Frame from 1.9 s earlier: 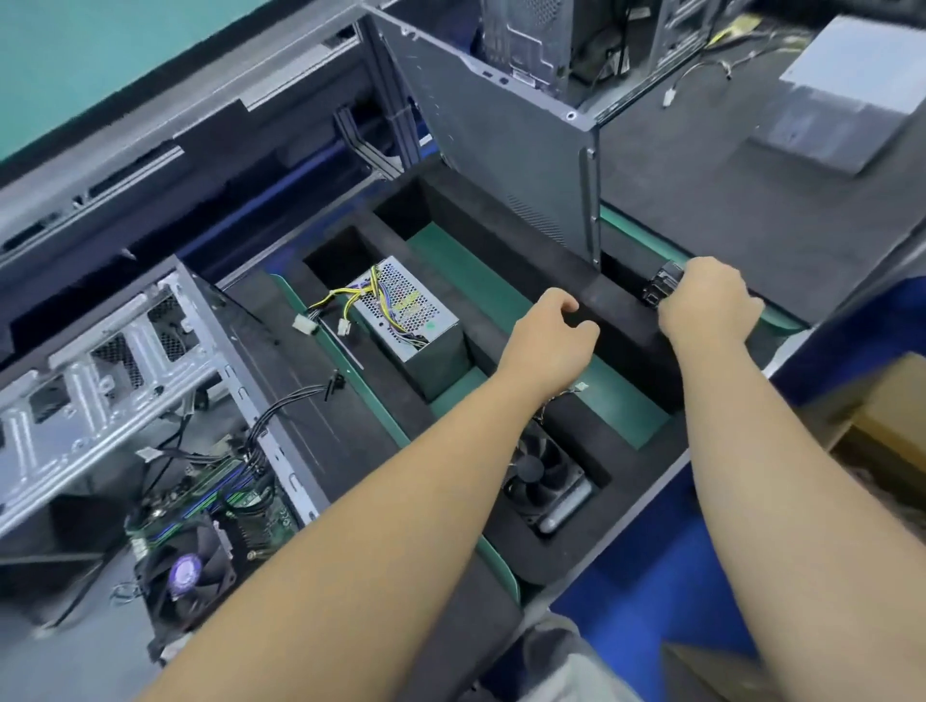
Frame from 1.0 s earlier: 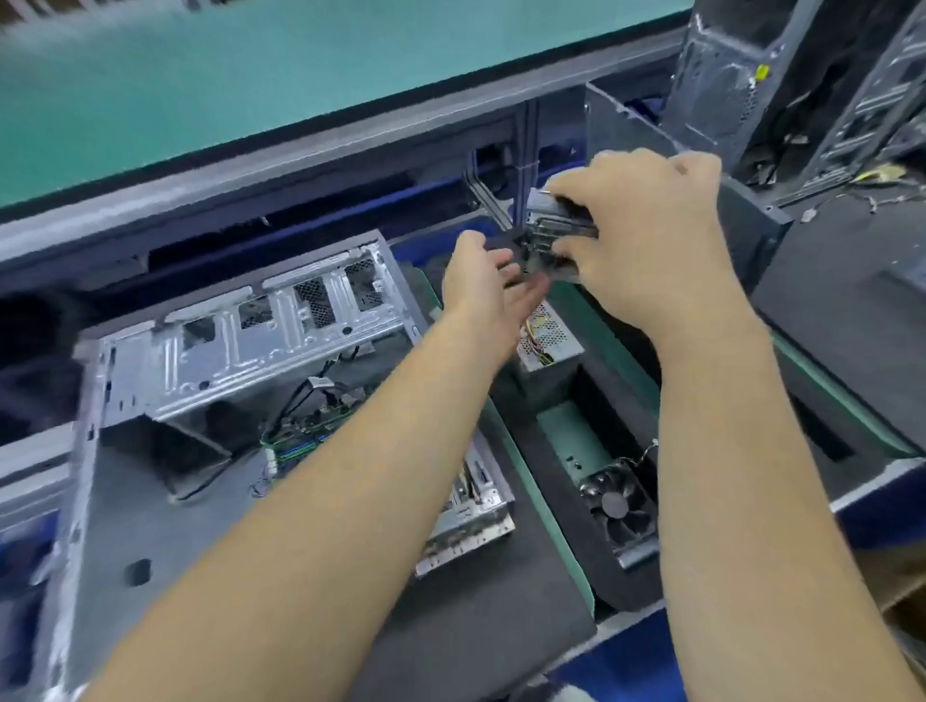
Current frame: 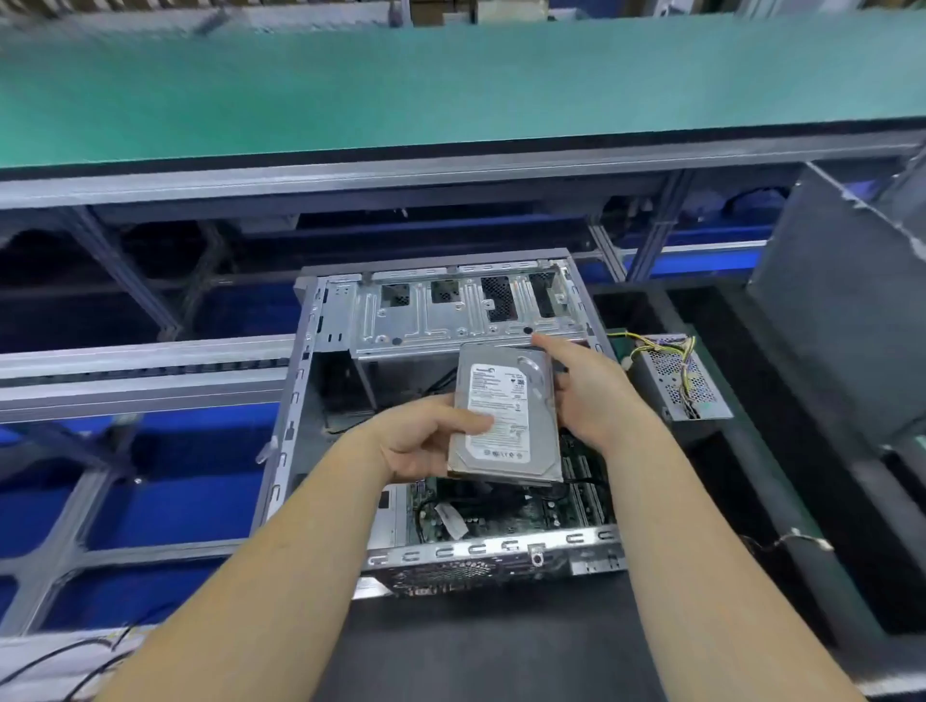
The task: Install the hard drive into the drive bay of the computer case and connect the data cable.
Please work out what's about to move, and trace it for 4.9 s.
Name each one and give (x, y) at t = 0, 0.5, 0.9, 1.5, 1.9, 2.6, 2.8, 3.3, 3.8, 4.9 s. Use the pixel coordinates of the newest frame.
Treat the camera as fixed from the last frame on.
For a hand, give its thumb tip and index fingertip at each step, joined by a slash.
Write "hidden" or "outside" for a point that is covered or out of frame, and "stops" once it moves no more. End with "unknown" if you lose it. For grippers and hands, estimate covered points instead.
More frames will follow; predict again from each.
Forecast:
3.5-inch hard drive: (506, 412) (518, 419) (535, 395) (540, 371) (548, 399) (524, 400) (524, 397) (529, 394) (539, 347) (525, 321)
left hand: (491, 433)/(507, 417) (493, 457)/(503, 421) (500, 436)/(513, 399) (485, 368)/(527, 351) (450, 348)/(462, 349) (496, 383)/(503, 393) (503, 384)/(506, 389) (513, 383)/(515, 382) (524, 371)/(522, 362) (482, 417)/(499, 405)
right hand: (533, 351)/(524, 343) (569, 330)/(532, 354) (566, 339)/(546, 354) (563, 349)/(528, 361) (561, 395)/(560, 392) (539, 388)/(543, 378) (537, 377)/(544, 381) (553, 394)/(556, 396) (554, 373)/(546, 381) (496, 401)/(472, 388)

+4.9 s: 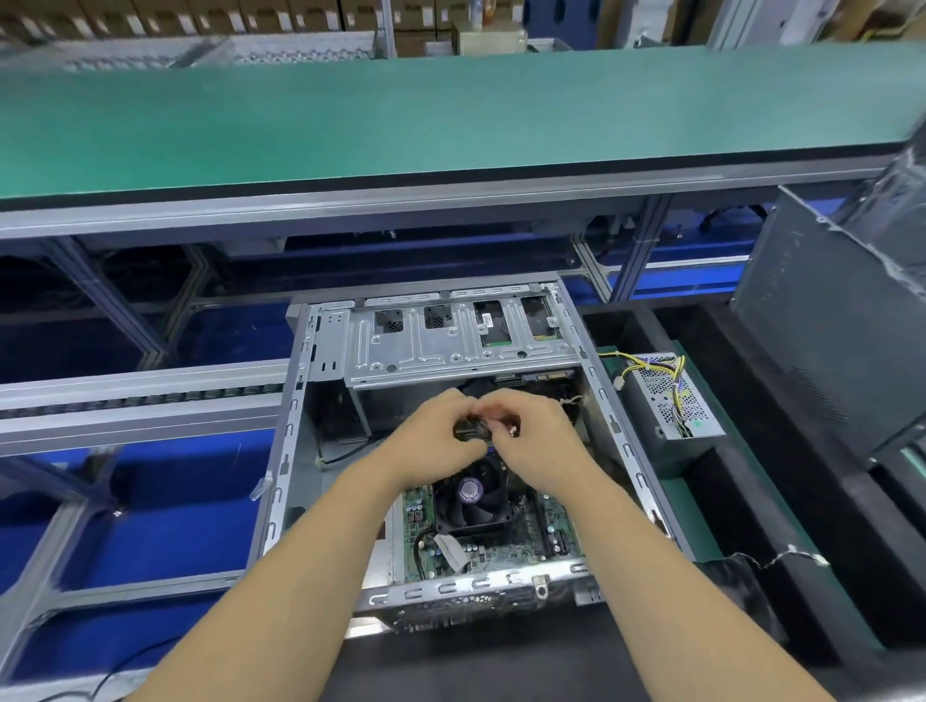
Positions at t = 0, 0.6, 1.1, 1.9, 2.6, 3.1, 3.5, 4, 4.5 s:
black multi-wire SATA power cable: (482, 428) (479, 416) (456, 432) (496, 384) (512, 401) (535, 440) (527, 445) (534, 464) (538, 461)
left hand: (479, 442)/(496, 430) (461, 436)/(471, 430) (424, 446)/(444, 440) (497, 396)/(506, 428) (502, 391)/(513, 384) (536, 394)/(543, 397) (528, 397)/(534, 399) (538, 403)/(542, 403) (554, 397)/(557, 398)
right hand: (492, 426)/(468, 414) (502, 389)/(497, 372) (493, 432)/(469, 429) (514, 366)/(521, 346) (525, 389)/(524, 368) (545, 387)/(520, 397) (535, 403)/(517, 398) (533, 410)/(526, 408) (553, 400)/(541, 392)

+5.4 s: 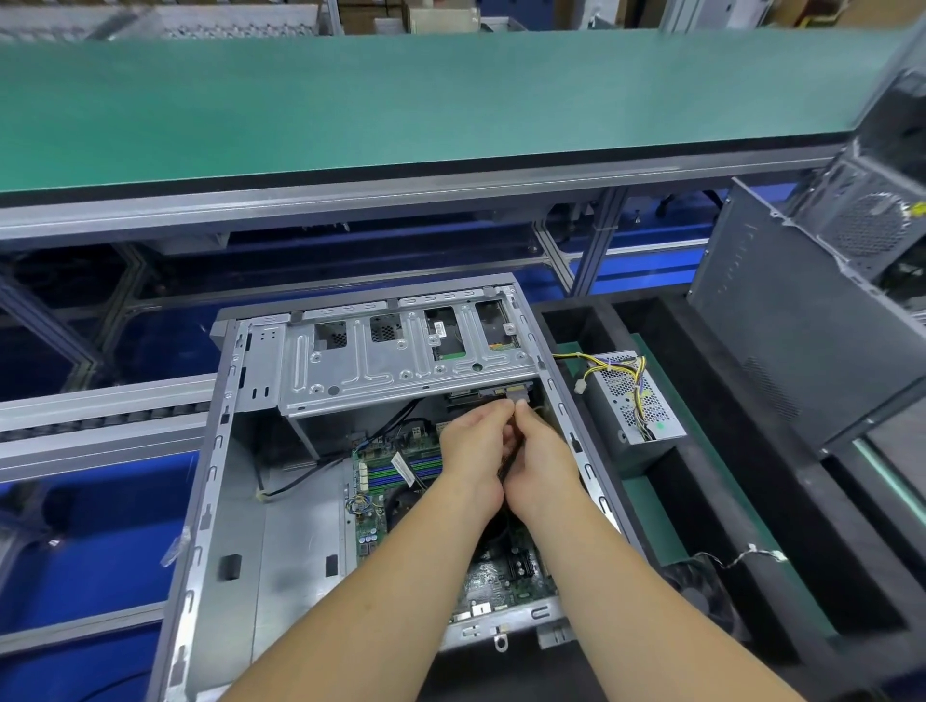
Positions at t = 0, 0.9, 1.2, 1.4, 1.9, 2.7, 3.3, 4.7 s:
left hand: (515, 411)/(519, 411) (495, 395)/(501, 408) (493, 396)/(497, 410) (494, 396)/(493, 410) (494, 395)/(497, 411) (495, 395)/(494, 412) (493, 397)/(502, 413) (494, 397)/(503, 415)

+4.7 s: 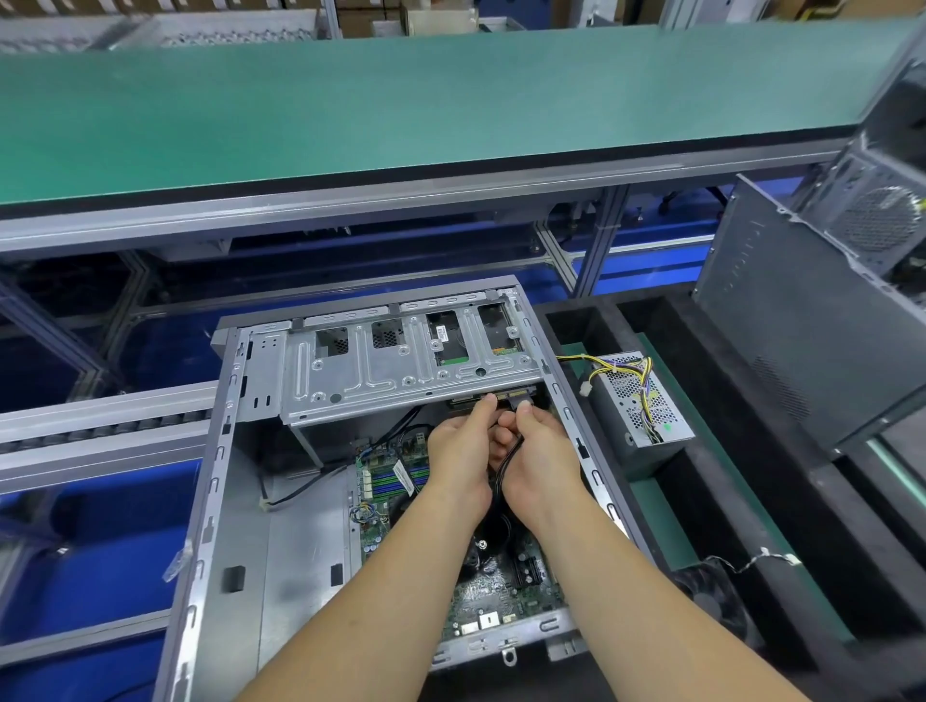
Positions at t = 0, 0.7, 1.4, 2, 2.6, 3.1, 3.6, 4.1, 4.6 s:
black multi-wire SATA power cable: (505, 463) (504, 472) (502, 477) (502, 481) (502, 480) (502, 479) (503, 475) (504, 476) (507, 491)
right hand: (516, 407)/(508, 406) (514, 412)/(500, 412) (513, 410)/(491, 426) (518, 410)/(497, 425) (519, 406)/(497, 420) (517, 404)/(495, 421) (519, 403)/(497, 419) (520, 404)/(500, 419) (518, 413)/(498, 427)

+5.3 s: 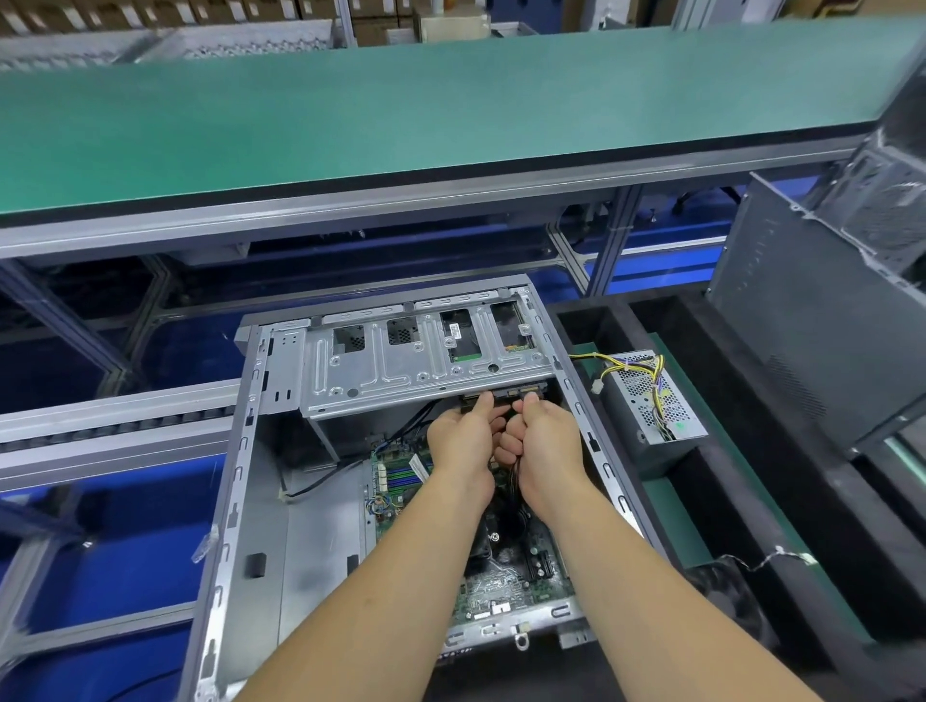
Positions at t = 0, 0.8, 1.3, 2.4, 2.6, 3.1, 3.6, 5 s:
black multi-wire SATA power cable: (517, 469) (506, 461) (509, 485) (509, 464) (509, 464) (502, 460) (500, 454) (511, 409)
left hand: (492, 401)/(480, 412) (497, 420)/(505, 434) (500, 415)/(510, 422) (485, 402)/(458, 411) (486, 402)/(461, 410) (486, 404)/(472, 405) (482, 399)/(474, 405) (460, 482)/(460, 466)
right hand: (529, 400)/(511, 411) (524, 416)/(520, 442) (498, 427)/(489, 430) (531, 404)/(508, 430) (534, 400)/(510, 429) (539, 391)/(518, 417) (530, 377)/(510, 403) (497, 456)/(470, 466)

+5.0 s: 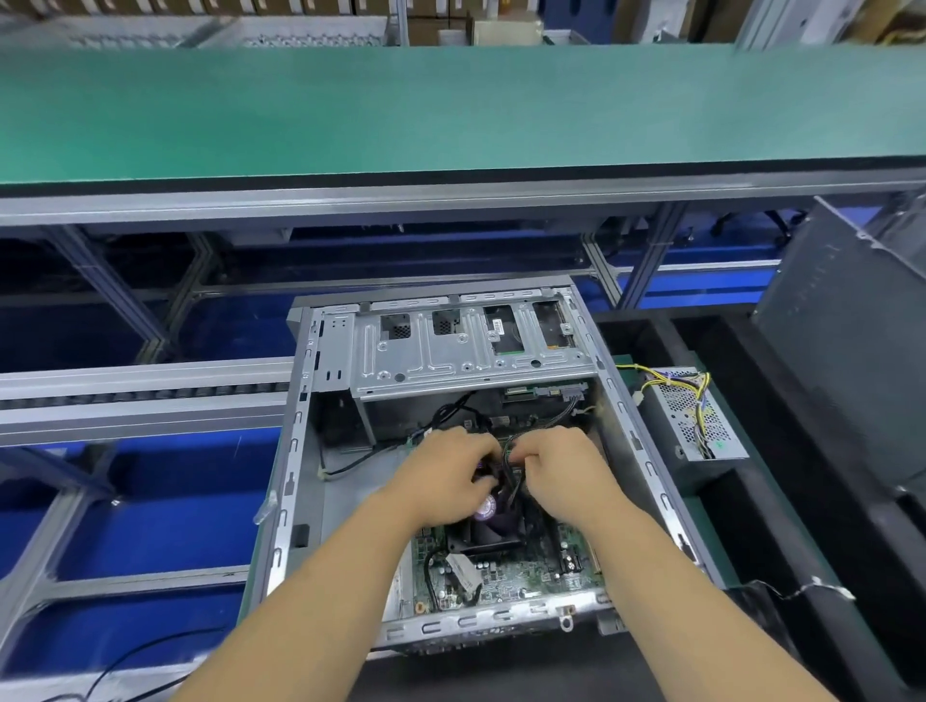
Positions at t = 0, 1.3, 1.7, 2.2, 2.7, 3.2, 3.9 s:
black SATA data cable: (505, 463) (492, 464) (519, 429) (530, 418) (548, 427) (549, 417) (545, 408)
left hand: (500, 476)/(500, 462) (487, 453)/(493, 441) (509, 426)/(522, 430) (534, 391)/(551, 410) (551, 414)/(555, 423) (533, 397)/(516, 410) (543, 397)/(540, 407)
right hand: (539, 455)/(510, 462) (500, 503)/(513, 506) (535, 406)/(523, 432) (534, 406)/(525, 443) (545, 426)/(538, 450) (560, 415)/(549, 409) (555, 410)/(542, 414)

